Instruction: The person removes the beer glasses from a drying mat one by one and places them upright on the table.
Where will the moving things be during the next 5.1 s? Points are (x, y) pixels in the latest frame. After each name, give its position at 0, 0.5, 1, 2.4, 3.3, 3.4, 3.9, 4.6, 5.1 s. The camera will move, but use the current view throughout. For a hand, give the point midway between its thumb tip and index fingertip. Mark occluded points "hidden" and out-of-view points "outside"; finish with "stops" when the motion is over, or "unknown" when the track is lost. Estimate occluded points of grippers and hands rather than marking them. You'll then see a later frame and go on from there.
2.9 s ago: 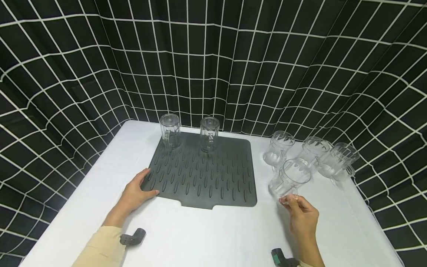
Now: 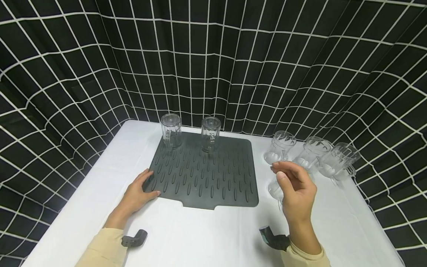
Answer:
clear beer glass with handle: (211, 134) (211, 134) (211, 134) (211, 134) (212, 135) (213, 135) (223, 139) (244, 148) (250, 151)
right hand: (284, 168) (253, 149) (239, 143) (217, 140) (215, 143) (215, 144) (224, 150) (242, 162) (248, 167)

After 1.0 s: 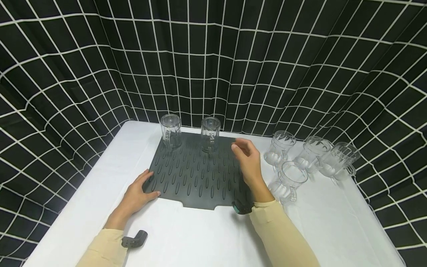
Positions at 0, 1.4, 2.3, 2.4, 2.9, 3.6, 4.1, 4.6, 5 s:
clear beer glass with handle: (210, 134) (210, 134) (212, 135) (213, 136) (223, 139) (243, 148) (250, 151) (247, 154) (248, 157)
right hand: (239, 143) (217, 140) (214, 143) (215, 144) (224, 151) (242, 162) (248, 166) (247, 171) (244, 177)

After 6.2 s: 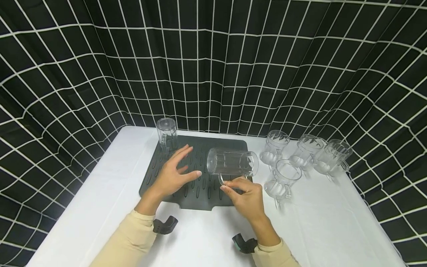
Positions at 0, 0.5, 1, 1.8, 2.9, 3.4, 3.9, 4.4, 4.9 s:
clear beer glass with handle: (232, 162) (224, 166) (218, 162) (221, 158) (216, 159) (220, 159) (229, 159) (236, 160) (240, 161)
left hand: (199, 160) (216, 163) (210, 161) (209, 164) (212, 169) (209, 169) (181, 167) (159, 171) (151, 177)
right hand: (227, 188) (221, 193) (238, 175) (234, 176) (228, 177) (227, 181) (233, 181) (239, 182) (244, 183)

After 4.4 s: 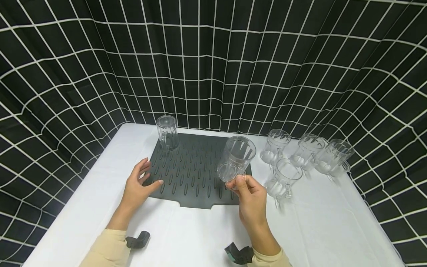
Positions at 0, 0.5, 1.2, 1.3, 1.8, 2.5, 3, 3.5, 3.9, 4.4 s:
clear beer glass with handle: (236, 159) (241, 161) (255, 157) (258, 157) (290, 156) (334, 164) (322, 174) (315, 179) stops
left hand: (159, 169) (151, 175) (153, 183) stops
right hand: (239, 181) (244, 183) (260, 182) (264, 182) (301, 181) (351, 187) (340, 193) (331, 197) stops

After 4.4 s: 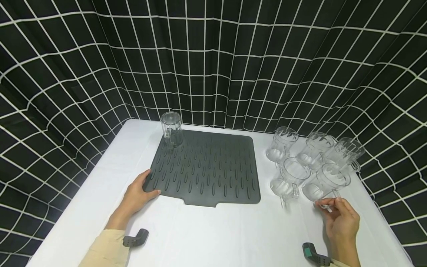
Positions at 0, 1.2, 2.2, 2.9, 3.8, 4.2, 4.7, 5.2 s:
right hand: (339, 200) (384, 205) (298, 171) (243, 148) (205, 143) (194, 140) (185, 139) (175, 138)

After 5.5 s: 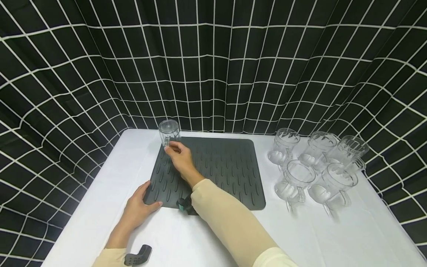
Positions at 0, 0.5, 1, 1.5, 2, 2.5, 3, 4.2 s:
clear beer glass with handle: (170, 136) (170, 135) (174, 137) (184, 137) (200, 141) (221, 149) (234, 154) (235, 163)
right hand: (171, 145) (168, 146) (173, 147) (183, 149) (198, 157) (218, 166) (228, 171) (230, 185)

